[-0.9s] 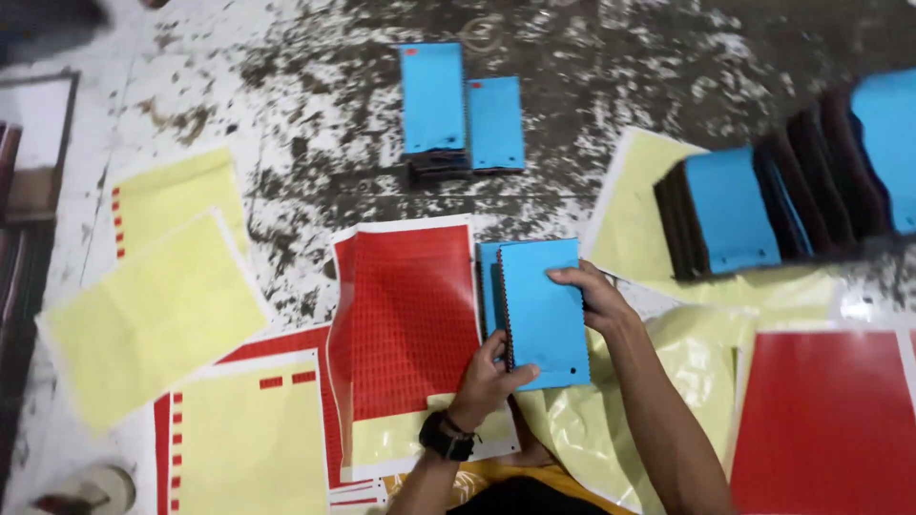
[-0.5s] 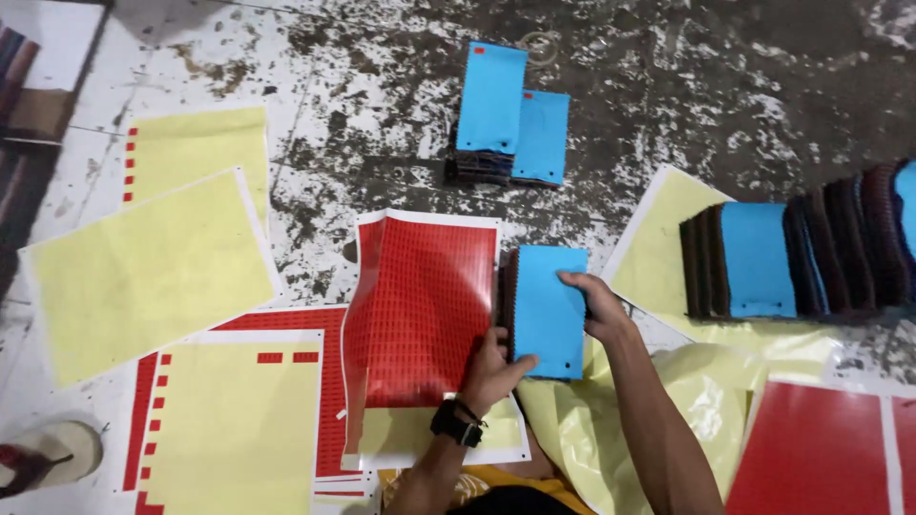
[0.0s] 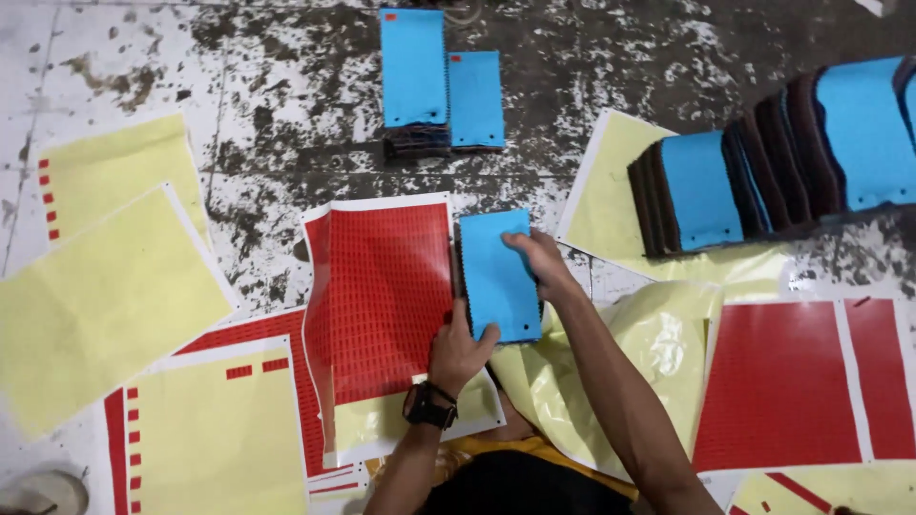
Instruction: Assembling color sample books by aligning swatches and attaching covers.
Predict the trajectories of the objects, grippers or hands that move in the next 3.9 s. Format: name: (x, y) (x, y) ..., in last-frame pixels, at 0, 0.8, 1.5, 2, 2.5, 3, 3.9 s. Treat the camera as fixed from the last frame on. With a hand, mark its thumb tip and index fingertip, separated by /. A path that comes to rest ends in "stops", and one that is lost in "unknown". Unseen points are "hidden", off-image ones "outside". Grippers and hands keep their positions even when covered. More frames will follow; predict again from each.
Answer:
blue-topped bundle of fabric swatches: (698, 190) (698, 190) (705, 196) (692, 257) (628, 309) (532, 301) (494, 288)
left hand: (494, 326)/(465, 302) (591, 299)/(593, 274) (667, 237)/(627, 228) (658, 270)/(620, 251) (614, 369)/(563, 298) (528, 372)/(483, 302) (491, 341)/(456, 294)
right hand: (494, 229)/(506, 226) (688, 230)/(714, 214) (698, 237)/(706, 240) (707, 216)/(671, 227) (627, 258)/(618, 244) (544, 247)/(604, 204) (489, 236)/(501, 228)

